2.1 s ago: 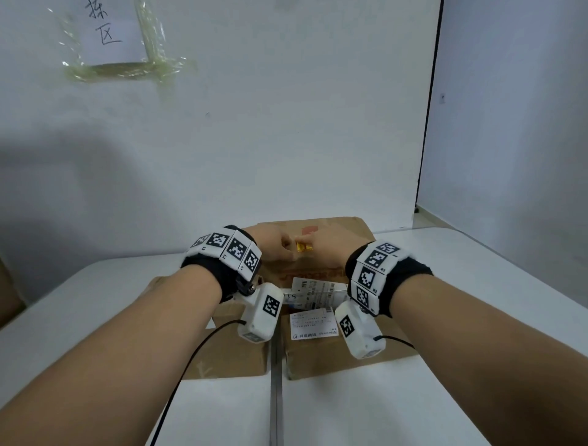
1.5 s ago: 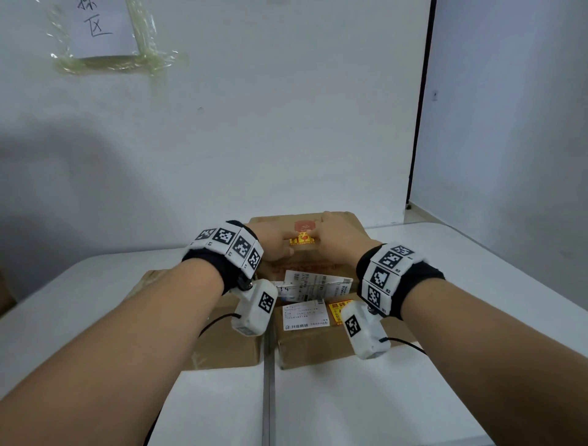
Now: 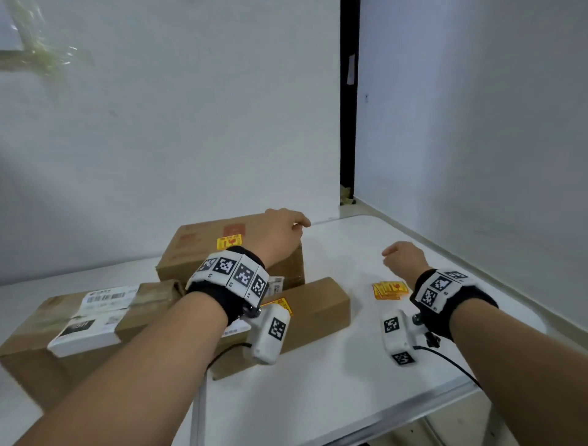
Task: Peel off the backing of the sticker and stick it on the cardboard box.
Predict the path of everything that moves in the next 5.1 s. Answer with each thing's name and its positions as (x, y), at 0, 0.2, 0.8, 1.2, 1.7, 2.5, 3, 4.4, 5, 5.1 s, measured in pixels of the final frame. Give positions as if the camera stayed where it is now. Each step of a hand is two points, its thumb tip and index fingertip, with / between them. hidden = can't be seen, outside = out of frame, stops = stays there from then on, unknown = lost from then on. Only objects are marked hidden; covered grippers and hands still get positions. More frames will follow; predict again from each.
yellow fragile sticker: (390, 289) (390, 289) (403, 276) (366, 221) (205, 226) (157, 260) (175, 264) (165, 254) hidden hidden
left hand: (297, 222)/(311, 223) (329, 224)/(341, 225) (340, 242)/(352, 242) (315, 215)/(318, 198) (167, 225)/(175, 214) (127, 260)/(137, 264) (145, 267)/(154, 268) (159, 254)/(167, 258) stops
right hand: (388, 259)/(383, 259) (392, 285)/(406, 289) (413, 284)/(419, 288) (373, 223)/(371, 222) (215, 226)/(212, 220) (163, 246)/(162, 243) (168, 248)/(164, 245) stops

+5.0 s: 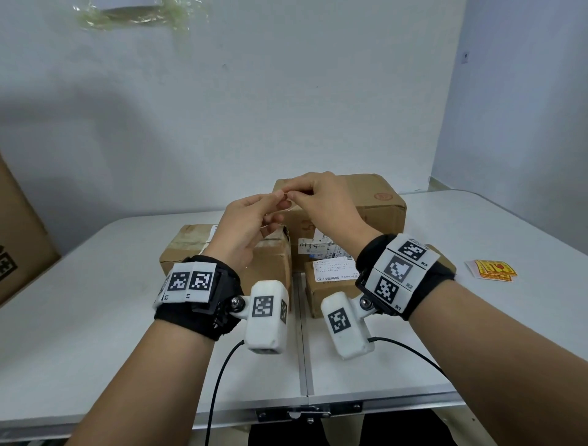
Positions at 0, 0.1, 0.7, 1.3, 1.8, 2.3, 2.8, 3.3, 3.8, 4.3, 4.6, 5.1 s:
yellow fragile sticker: hidden hidden hidden (288, 210) (291, 216) (312, 195) (356, 216) (346, 195) (337, 192) (310, 183) (292, 192) (293, 202)
white sticker backing paper: hidden hidden hidden hidden (296, 217) (330, 197) (397, 176) (378, 182) hidden hidden hidden hidden
left hand: (281, 192)/(287, 196) (282, 194)/(288, 197) (282, 195)/(287, 198) (283, 195)/(288, 203) (295, 202)/(294, 209) (298, 195)/(301, 198) (353, 197)/(351, 204) (341, 187)/(346, 193) (352, 192)/(342, 181) (298, 183)/(299, 184) (282, 198)/(285, 199) (259, 222)/(256, 203)
right hand: (290, 189)/(281, 188) (291, 189)/(281, 188) (290, 188)/(281, 186) (289, 199)/(285, 201) (298, 202)/(293, 205) (342, 197)/(338, 196) (406, 186)/(405, 184) (398, 179)/(394, 177) (359, 176)/(356, 179) (328, 173)/(327, 172) (309, 177)/(307, 177) (311, 192)/(306, 194)

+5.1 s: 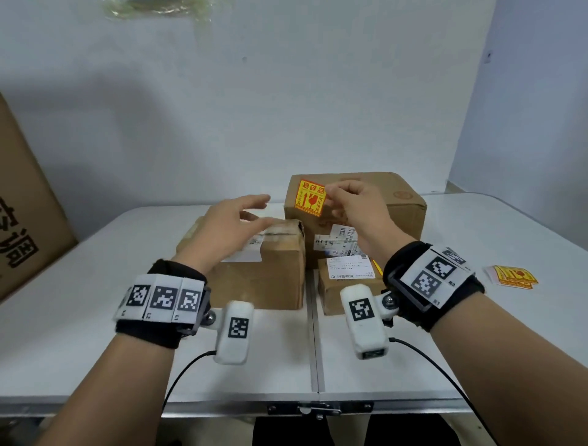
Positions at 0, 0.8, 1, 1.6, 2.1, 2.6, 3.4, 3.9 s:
yellow fragile sticker: (311, 198) (295, 224) (286, 242) (286, 250) (286, 251) (285, 250) stops
left hand: (276, 216)/(273, 196) (275, 243)/(276, 226) (259, 245)/(275, 225) (271, 240)/(271, 232) (277, 247)/(276, 227) (277, 242)/(274, 229) stops
right hand: (329, 188)/(324, 190) (309, 211)/(308, 216) (296, 227)/(296, 229) (298, 238)/(297, 238) (296, 237)/(296, 239) (297, 236)/(296, 238) (302, 230)/(301, 233) (276, 241)/(276, 220)

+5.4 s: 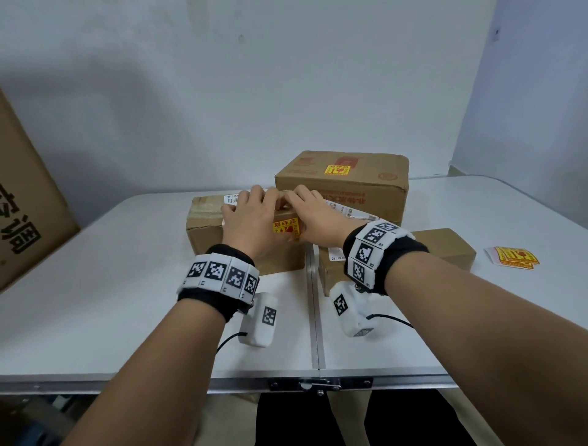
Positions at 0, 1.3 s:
left hand: (294, 232)/(275, 202) (275, 215)/(284, 202)
right hand: (295, 233)/(281, 200) (293, 190)/(291, 210)

